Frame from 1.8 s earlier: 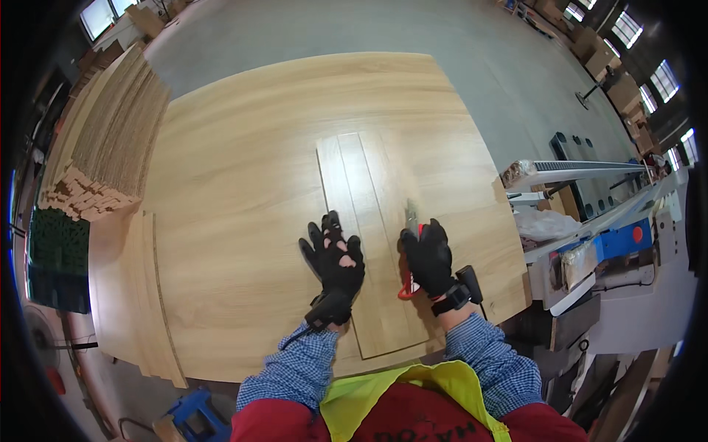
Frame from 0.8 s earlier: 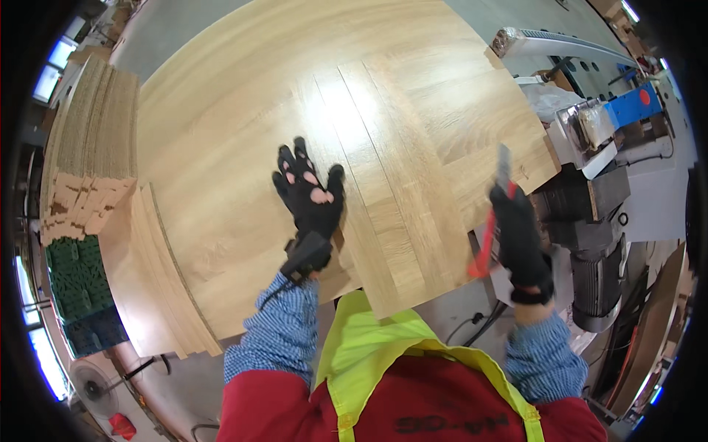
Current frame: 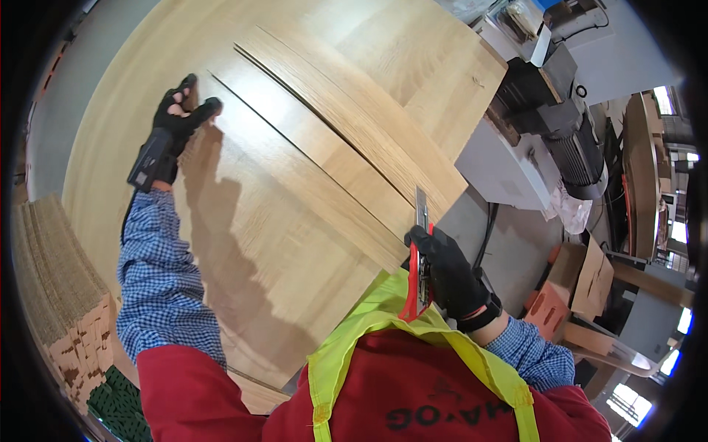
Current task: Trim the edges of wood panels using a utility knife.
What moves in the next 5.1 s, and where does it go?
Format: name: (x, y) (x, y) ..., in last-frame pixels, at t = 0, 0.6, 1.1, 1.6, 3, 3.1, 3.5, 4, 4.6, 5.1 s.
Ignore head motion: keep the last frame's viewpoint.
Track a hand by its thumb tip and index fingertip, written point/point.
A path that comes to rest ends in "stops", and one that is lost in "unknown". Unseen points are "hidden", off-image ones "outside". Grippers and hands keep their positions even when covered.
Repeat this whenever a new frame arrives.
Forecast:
red utility knife: (419, 255) (426, 260) hidden hidden (445, 249) (450, 242) (432, 224) hidden hidden hidden
set of light wood strips: (332, 149) (353, 160) (353, 160) (353, 160) (353, 160) (353, 160) (326, 153) (341, 144) stops
left hand: (213, 108)/(194, 82) (331, 187)/(321, 150) (468, 260)/(472, 233) (480, 256)/(480, 233) (353, 147)/(333, 114) (297, 91)/(260, 58) (214, 80)/(193, 60) (471, 215)/(473, 177) (493, 230)/(499, 201) (480, 229)/(484, 205)
right hand: (418, 231)/(410, 245) (432, 272)/(431, 255) (432, 268)/(422, 251) (453, 250)/(439, 239) (444, 261)/(437, 255) (445, 258)/(438, 250) (428, 223)/(427, 226) (453, 244)/(449, 224) (457, 235)/(444, 227) (453, 239)/(446, 234)

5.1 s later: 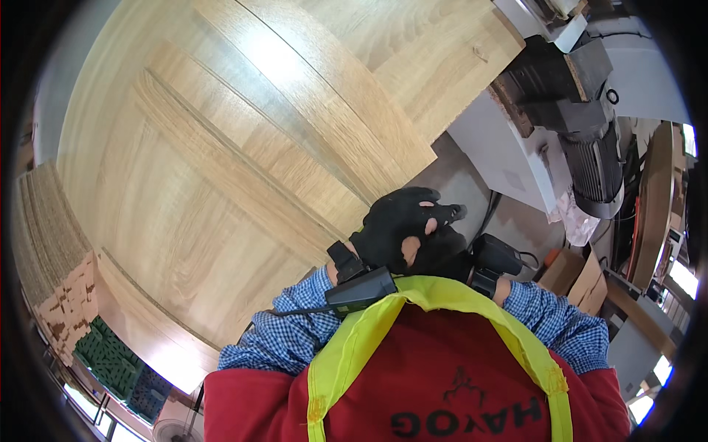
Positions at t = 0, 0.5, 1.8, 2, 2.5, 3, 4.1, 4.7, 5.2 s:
red utility knife: hidden (424, 225) hidden hidden hidden (460, 202) (367, 255) (369, 286) (211, 370)
set of light wood strips: (282, 130) (282, 130) (282, 130) (282, 130) (282, 130) (282, 130) (283, 228) (270, 251) (163, 343)
left hand: (443, 237)/(452, 210) (299, 75)/(267, 29) (478, 227)/(479, 200) (477, 229)/(483, 194) (461, 231)/(467, 199) (356, 219)/(329, 165) (297, 292)/(264, 286) (298, 317)/(293, 298) (197, 386)/(192, 376)
right hand: (409, 241)/(400, 235) (416, 243)/(417, 235) (425, 232)/(423, 204) (422, 236)/(423, 203) (426, 213)/(422, 211) (446, 215)/(454, 205) (358, 248)/(367, 234) (353, 278)/(350, 275) (195, 365)/(200, 363)

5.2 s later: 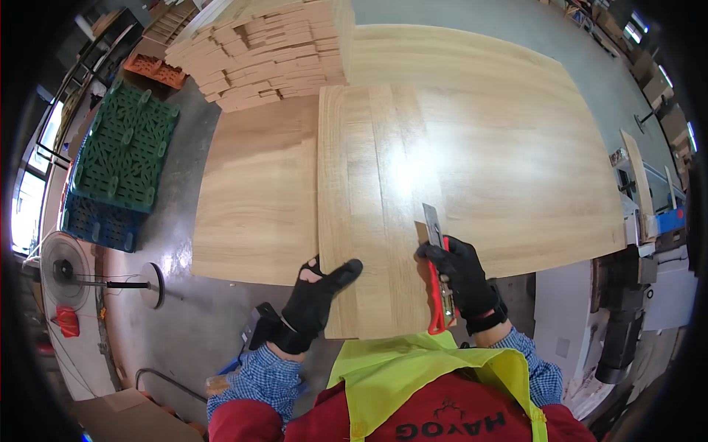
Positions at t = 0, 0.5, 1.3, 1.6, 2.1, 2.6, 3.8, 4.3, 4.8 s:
red utility knife: (438, 269) (391, 243) (551, 246) (640, 243) (644, 204) (596, 205) (599, 202) (579, 204) (567, 225)
set of light wood strips: (378, 204) (336, 207) (456, 157) stops
set of light wood strips: (638, 177) (638, 177) (638, 177) (638, 177) (635, 177) (585, 174) (574, 181) (542, 195) (513, 208)
set of light wood strips: hidden hidden (662, 177) (662, 177) (662, 177) (662, 177) (587, 175) (547, 190) (519, 206)
left hand: (359, 272)/(360, 259) (304, 243)/(280, 220) (275, 174)/(291, 152) (555, 168)/(550, 168) (622, 198)/(626, 191) (570, 189)/(563, 162) (566, 179)/(558, 162) (542, 190)/(541, 169) (503, 200)/(503, 174)
right hand: (431, 249)/(422, 255) (379, 228)/(391, 220) (548, 234)/(542, 241) (640, 233)/(639, 233) (645, 193)/(643, 202) (597, 199)/(597, 202) (597, 191)/(607, 182) (582, 190)/(586, 189) (566, 208)/(564, 217)

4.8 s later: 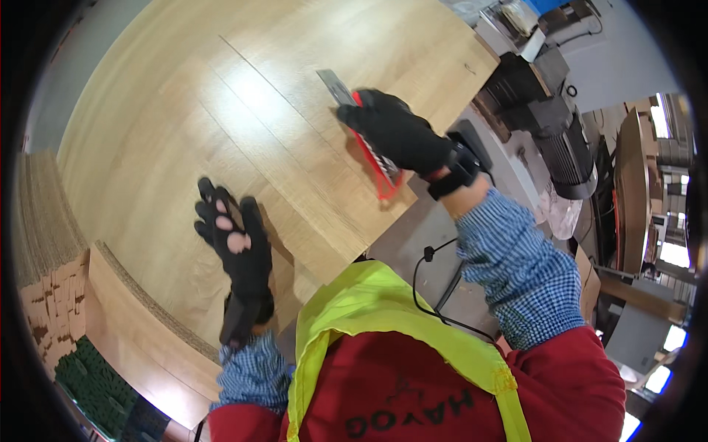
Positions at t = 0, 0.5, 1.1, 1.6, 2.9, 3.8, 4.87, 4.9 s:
red utility knife: (362, 135) (425, 190) (364, 256) (378, 273) hidden (392, 261) hidden hidden
left hand: (245, 203)/(215, 181) (239, 172)/(193, 145) (178, 97)/(167, 76) (178, 126)/(164, 99) (429, 281)/(431, 255) (209, 94)/(183, 65) (445, 257)/(457, 228) (443, 253)/(453, 227)
right hand: (339, 118)/(352, 123) (416, 170)/(414, 183) (372, 224)/(358, 240) (378, 285)/(383, 264) (387, 282)/(382, 272) (379, 280)/(380, 267) (433, 249)/(420, 239) (433, 246)/(417, 237)

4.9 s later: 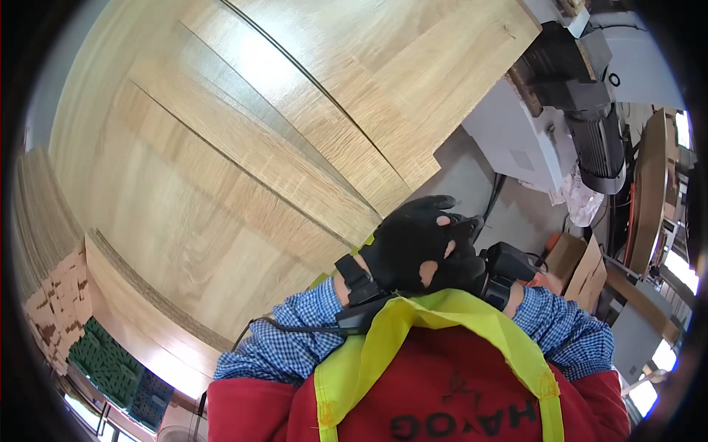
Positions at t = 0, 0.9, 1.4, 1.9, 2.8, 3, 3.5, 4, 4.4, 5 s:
red utility knife: hidden (431, 219) (427, 203) hidden hidden hidden (399, 141) (409, 257) (417, 261) (230, 380)
set of light wood strips: (293, 127) (293, 127) (284, 133) (271, 120) (271, 120) (271, 120) (284, 131) (302, 206) (314, 209) (174, 353)
set of light wood strips: (295, 122) (295, 122) (285, 128) (273, 115) (273, 115) (273, 115) (286, 127) (301, 217) (313, 196) (175, 315)
left hand: (457, 252)/(472, 224) (207, 7)/outside (172, 41)/(161, 19) (489, 242)/(497, 201) (460, 223)/(477, 203) (458, 236)/(465, 182) (263, 225)/(239, 208) (320, 305)/(287, 294) (343, 298)/(334, 279) (212, 395)/(207, 382)
right hand: (447, 236)/(429, 222) (419, 231)/(415, 220) (422, 217)/(431, 206) (452, 237)/(444, 201) (443, 220)/(432, 208) (476, 229)/(469, 204) (372, 145)/(387, 121) (397, 259)/(406, 240) (401, 251)/(398, 252) (204, 375)/(213, 371)

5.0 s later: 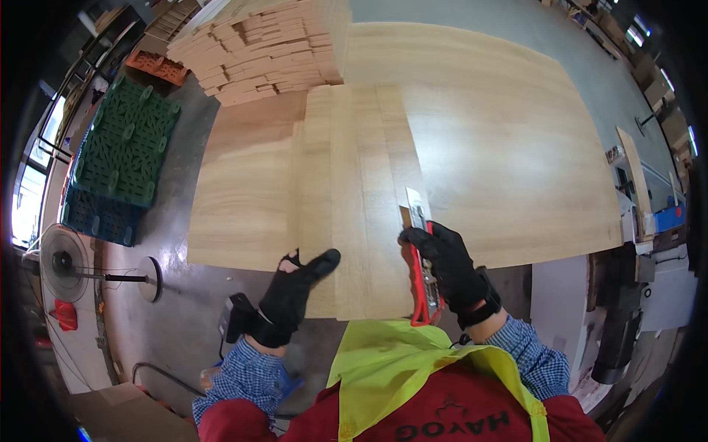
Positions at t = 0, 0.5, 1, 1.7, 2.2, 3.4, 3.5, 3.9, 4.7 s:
red utility knife: (421, 259) (373, 250) (448, 245) (650, 233) (636, 198) (651, 215) (648, 205) (621, 191) (559, 191)
set of light wood strips: (363, 201) (338, 194) (338, 194) hidden hidden hidden hidden hidden hidden
set of light wood strips: (363, 197) (639, 122) stops
set of light wood strips: (634, 171) (634, 171) (634, 171) (634, 171) (619, 172) (533, 168) (533, 168) (533, 168) (504, 196)
set of light wood strips: hidden hidden (669, 179) (669, 179) (669, 179) (669, 179) (631, 171) (618, 166) (566, 161)
left hand: (330, 262)/(337, 252) (297, 243)/(275, 219) (256, 210)/(251, 187) (611, 191)/(609, 187) (610, 193)/(617, 184) (607, 182)/(602, 168) (617, 188)/(614, 175) (574, 167)/(578, 163) (520, 174)/(517, 154)
right hand: (413, 232)/(406, 242) (369, 245)/(368, 230) (445, 228)/(440, 239) (652, 222)/(648, 229) (636, 186)/(634, 195) (652, 202)/(651, 209) (648, 193)/(647, 199) (622, 175)/(620, 176) (560, 180)/(560, 189)

